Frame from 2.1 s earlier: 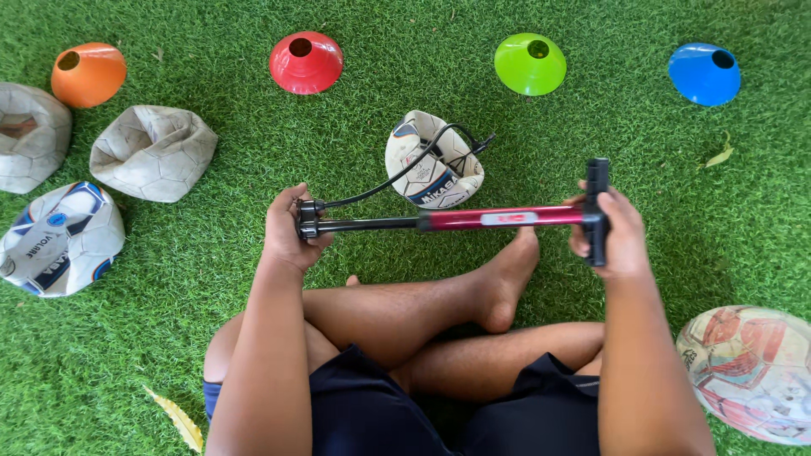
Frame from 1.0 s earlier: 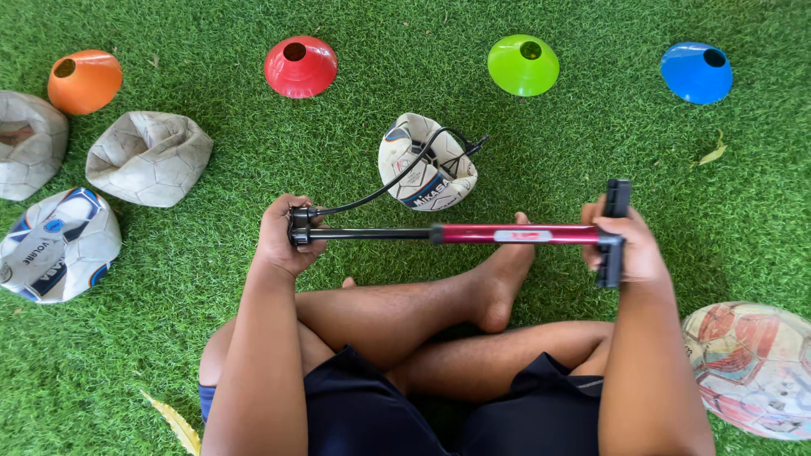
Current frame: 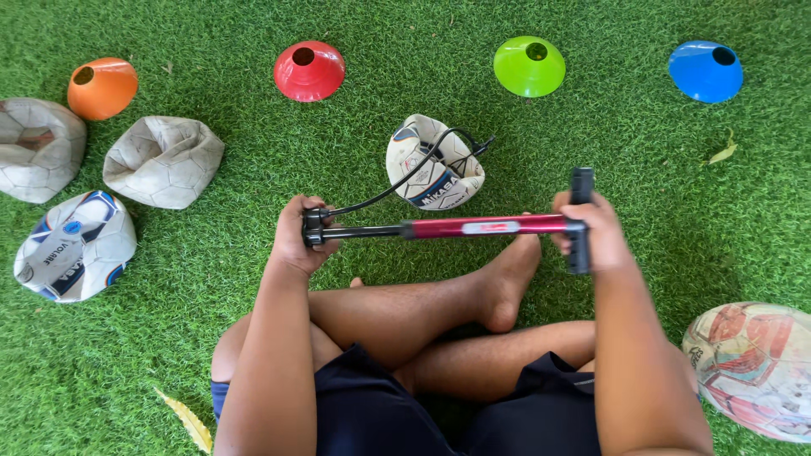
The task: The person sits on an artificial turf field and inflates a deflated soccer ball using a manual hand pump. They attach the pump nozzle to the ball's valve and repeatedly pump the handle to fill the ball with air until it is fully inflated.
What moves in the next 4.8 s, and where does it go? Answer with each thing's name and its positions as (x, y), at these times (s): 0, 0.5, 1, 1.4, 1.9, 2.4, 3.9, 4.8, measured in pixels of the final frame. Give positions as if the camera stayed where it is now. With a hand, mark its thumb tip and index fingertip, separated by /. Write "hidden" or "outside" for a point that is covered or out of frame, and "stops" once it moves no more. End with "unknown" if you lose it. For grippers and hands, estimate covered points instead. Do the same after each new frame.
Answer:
red and black hand pump: (446, 228) (427, 237) (428, 236) (456, 232) (415, 245) (463, 227) (410, 231) (422, 224)
left hand: (315, 203)/(321, 207) (315, 207)/(324, 212) (320, 205)/(331, 206) (316, 206)/(326, 208) (327, 209)/(343, 209) (312, 204)/(326, 201) (318, 199)/(326, 209) (323, 185)/(336, 198)
right hand: (564, 211)/(561, 210) (527, 232)/(523, 232) (528, 222)/(528, 220) (586, 215)/(576, 222) (494, 238)/(498, 234) (604, 211)/(598, 212) (484, 217)/(486, 212) (509, 206)/(509, 205)

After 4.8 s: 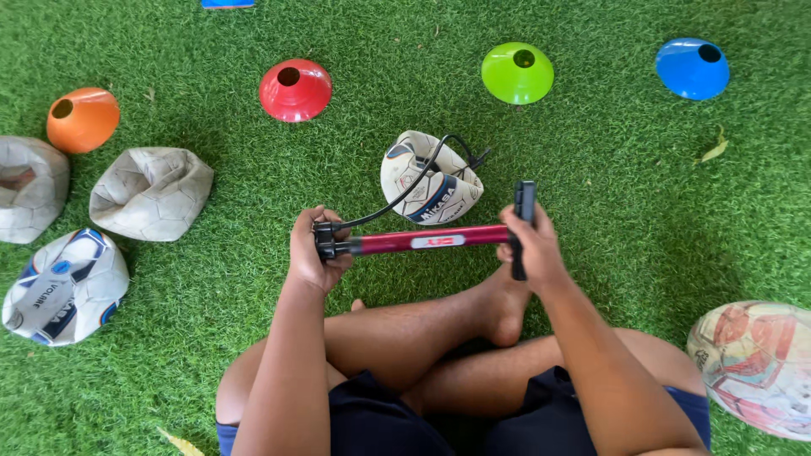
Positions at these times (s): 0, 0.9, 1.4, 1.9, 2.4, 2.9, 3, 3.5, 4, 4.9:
red and black hand pump: (423, 239) (450, 242) (455, 240) (441, 246) (442, 244) (442, 244) (433, 249) (442, 240) (434, 245) (447, 240)
left hand: (321, 205)/(335, 218) (327, 216)/(330, 228) (328, 209)/(331, 216) (323, 222)/(327, 229) (333, 214)/(339, 215) (318, 216)/(325, 218) stops
right hand: (511, 217)/(510, 215) (553, 222)/(554, 222) (574, 220)/(574, 219) (550, 225)/(545, 225) (542, 223)/(542, 222) (562, 218)/(554, 223) (534, 230)/(530, 234) (554, 219)/(550, 222) (544, 225)/(542, 230) (570, 217)/(563, 227)

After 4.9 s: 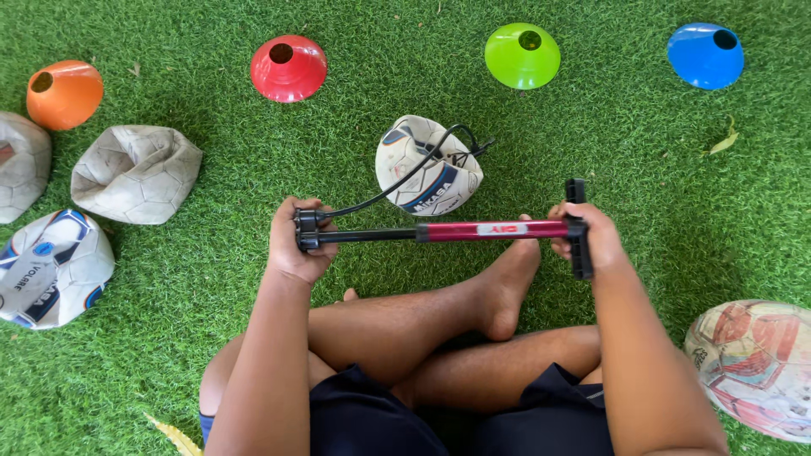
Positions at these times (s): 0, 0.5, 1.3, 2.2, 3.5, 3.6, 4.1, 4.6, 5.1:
red and black hand pump: (442, 232) (425, 243) (421, 242) (430, 241) (417, 249) (417, 248) (442, 231) (416, 248) (450, 229)
left hand: (311, 202)/(316, 203) (331, 206)/(340, 205) (325, 209)/(334, 212) (315, 208)/(325, 211) (325, 211)/(336, 212) (327, 210)/(337, 209) (302, 204)/(311, 204) (324, 210)/(340, 209) (303, 205)/(314, 207)
right hand: (570, 209)/(561, 219) (520, 229)/(519, 231) (513, 228)/(511, 231) (536, 221)/(534, 228) (502, 234)/(501, 244) (506, 235)/(505, 242) (580, 204)/(573, 214) (506, 231)/(505, 241) (588, 196)/(578, 212)

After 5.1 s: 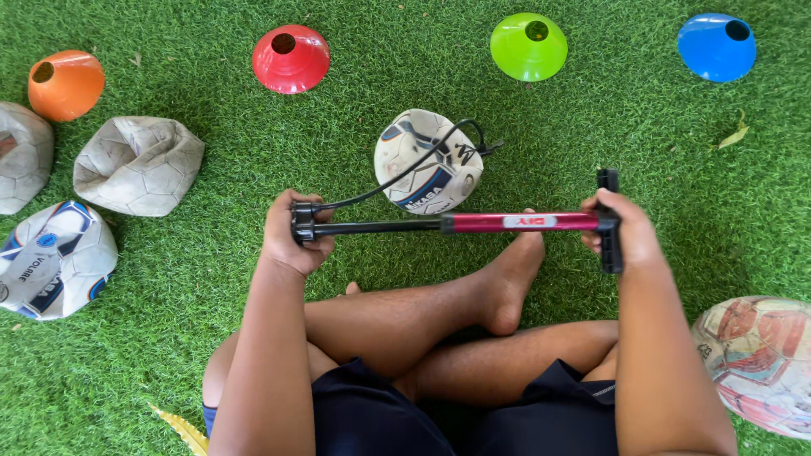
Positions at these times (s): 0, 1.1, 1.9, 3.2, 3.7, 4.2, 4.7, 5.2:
red and black hand pump: (455, 224) (451, 224) (452, 223) (454, 225) (418, 242) (458, 226) (420, 243) (458, 225)
left hand: (308, 198)/(319, 199) (312, 198)/(325, 199) (303, 193)/(318, 192) (304, 198)/(316, 196) (326, 202)/(339, 204) (304, 196)/(315, 192) (327, 204)/(339, 206) (299, 196)/(311, 190)
right hand: (596, 193)/(586, 209) (589, 198)/(580, 209) (597, 190)/(585, 198) (598, 198)/(590, 208) (505, 226)/(503, 236) (606, 199)/(595, 207) (513, 225)/(507, 230) (611, 193)/(604, 196)

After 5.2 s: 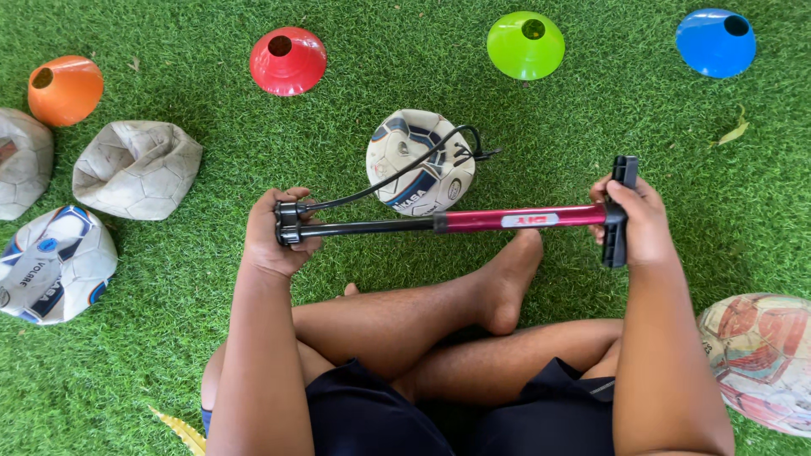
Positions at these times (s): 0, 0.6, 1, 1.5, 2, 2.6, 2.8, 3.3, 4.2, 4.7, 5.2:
red and black hand pump: (452, 222) (417, 245) (446, 225) (419, 238) (446, 221) (419, 238) (421, 237) (457, 225) (456, 225) (414, 241) (445, 225)
left hand: (293, 197)/(305, 191) (320, 205)/(335, 208) (296, 198)/(311, 197) (314, 201)/(324, 207) (298, 192)/(306, 192) (317, 200)/(331, 203) (326, 202)/(342, 200) (310, 202)/(327, 200) (295, 200)/(308, 196) (316, 201)/(327, 203) (299, 199)/(312, 195)
right hand: (606, 186)/(599, 189) (502, 232)/(506, 239) (587, 197)/(586, 202) (521, 218)/(524, 226) (583, 190)/(580, 197) (512, 219)/(513, 224) (512, 217)/(517, 223) (601, 195)/(591, 208) (609, 189)/(600, 203) (507, 225)/(506, 233) (588, 193)/(581, 205)

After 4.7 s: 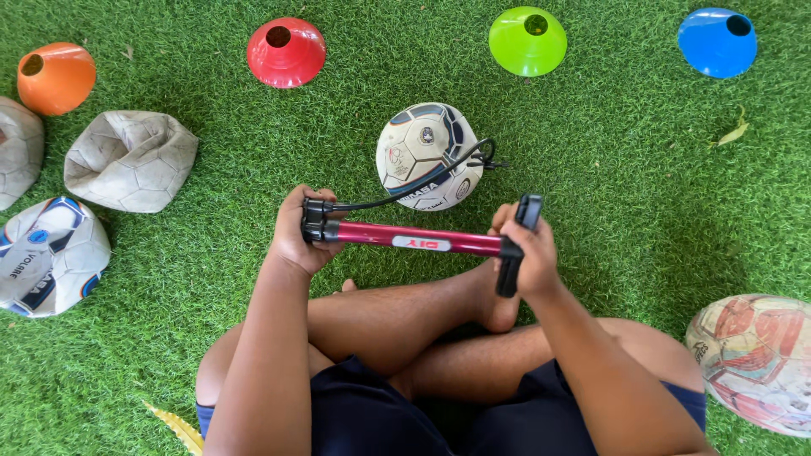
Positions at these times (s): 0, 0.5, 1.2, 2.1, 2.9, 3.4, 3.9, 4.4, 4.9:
red and black hand pump: (414, 238) (446, 223) (415, 240) (417, 236) (438, 227) (440, 234) (442, 228) (433, 233) (444, 229)
left hand: (316, 195)/(327, 198) (298, 194)/(311, 189) (321, 200)/(335, 199) (316, 192)/(333, 190) (310, 193)/(321, 190) (314, 197)/(328, 190) (314, 202)/(328, 203) (322, 201)/(339, 198) (313, 200)/(329, 201)
right hand: (509, 223)/(507, 232) (590, 193)/(583, 204) (506, 225)/(508, 232) (512, 221)/(509, 227) (558, 208)/(551, 218) (560, 217)/(555, 216) (561, 206)/(560, 214) (538, 214)/(534, 217) (569, 202)/(564, 215)

